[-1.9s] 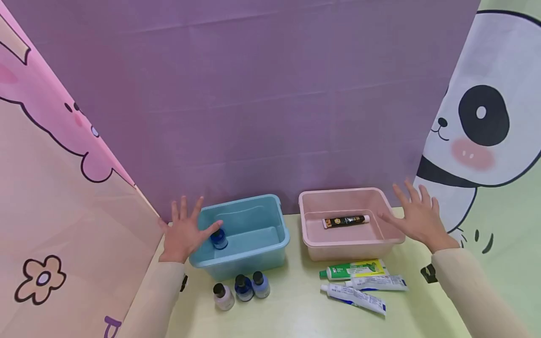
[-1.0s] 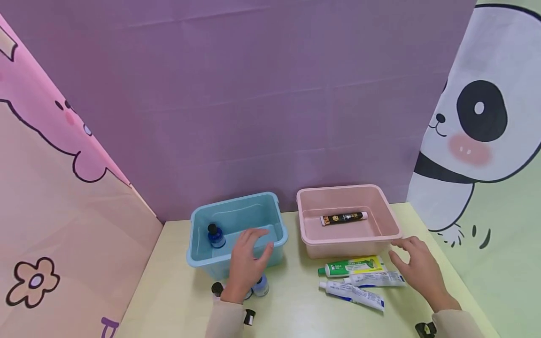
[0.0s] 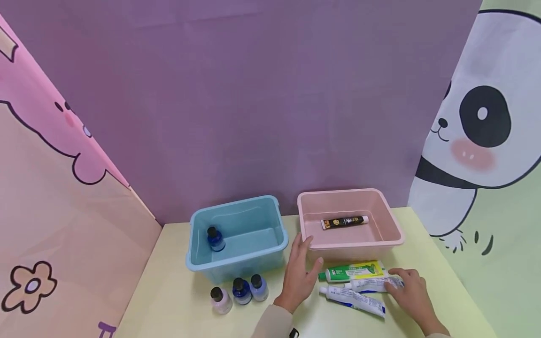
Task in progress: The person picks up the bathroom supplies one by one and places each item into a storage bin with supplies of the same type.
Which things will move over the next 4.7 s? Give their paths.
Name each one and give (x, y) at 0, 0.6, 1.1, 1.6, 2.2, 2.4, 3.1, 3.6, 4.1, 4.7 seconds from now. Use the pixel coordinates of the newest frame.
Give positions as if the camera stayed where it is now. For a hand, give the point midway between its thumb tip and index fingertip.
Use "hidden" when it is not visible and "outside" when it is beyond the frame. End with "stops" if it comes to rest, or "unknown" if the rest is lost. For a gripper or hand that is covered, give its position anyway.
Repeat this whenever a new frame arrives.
left hand: (309, 243) (303, 228) stops
right hand: (376, 274) (369, 282) (366, 283) (363, 284) (362, 286) (363, 286) (367, 289) (371, 288) (370, 281) (372, 276)

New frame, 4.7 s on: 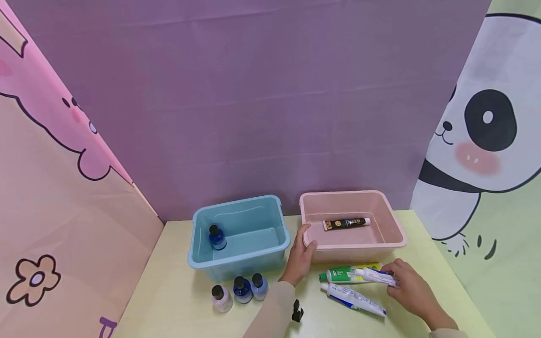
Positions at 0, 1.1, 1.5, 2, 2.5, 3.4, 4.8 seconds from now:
small white and blue toothpaste tube: (379, 276) (383, 261) (384, 254) (382, 242) (379, 230) (369, 217) (357, 208)
right hand: (374, 278) (376, 260) (377, 252) (376, 240) (373, 230) (362, 216) (350, 208)

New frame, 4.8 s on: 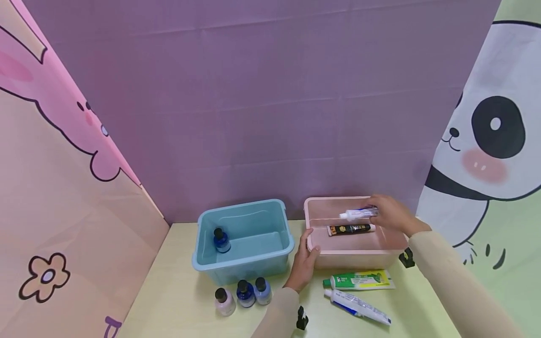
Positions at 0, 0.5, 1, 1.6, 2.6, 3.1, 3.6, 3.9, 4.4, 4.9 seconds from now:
small white and blue toothpaste tube: (362, 213) (358, 214) (356, 213) (350, 215) (343, 212) (339, 211) (338, 209) (336, 210) (343, 231) hidden
right hand: (355, 213) (350, 213) (349, 211) (342, 217) (334, 212) (331, 212) (330, 210) (329, 210) (332, 205) (332, 205)

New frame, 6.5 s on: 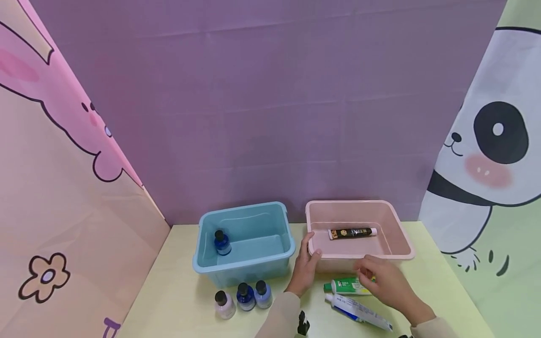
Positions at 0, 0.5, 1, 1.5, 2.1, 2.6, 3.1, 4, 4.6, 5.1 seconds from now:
large white and blue toothpaste tube: (359, 311) (359, 311) (359, 311) (355, 309) (355, 310) (355, 309) (355, 310) (357, 304) (359, 296) (361, 291)
right hand: (345, 269) (344, 297) (344, 307) (344, 308) (343, 308) (345, 308) (345, 309) (348, 303) (351, 293) (354, 289)

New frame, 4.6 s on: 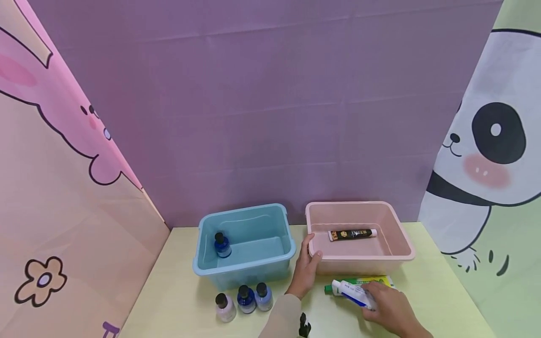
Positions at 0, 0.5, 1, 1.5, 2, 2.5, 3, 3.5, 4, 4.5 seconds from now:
large white and blue toothpaste tube: (361, 297) (364, 292) (365, 284) (368, 276) (369, 271) (369, 268) (370, 262) (371, 255) (371, 248) (373, 241)
right hand: (352, 295) (355, 290) (357, 282) (360, 274) (359, 269) (361, 267) (362, 261) (360, 254) (362, 246) (363, 239)

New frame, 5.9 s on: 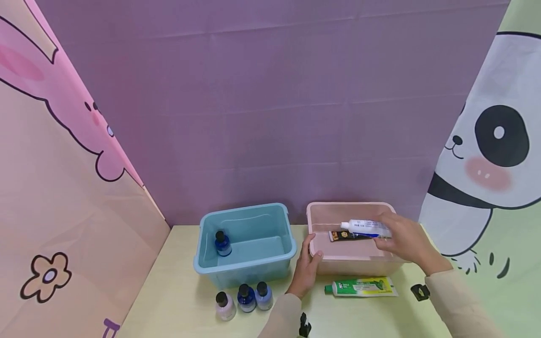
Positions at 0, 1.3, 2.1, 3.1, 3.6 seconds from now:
large white and blue toothpaste tube: (371, 229) (364, 220) (359, 215) (353, 210) (350, 209)
right hand: (364, 228) (357, 218) (351, 215) (345, 210) (342, 209)

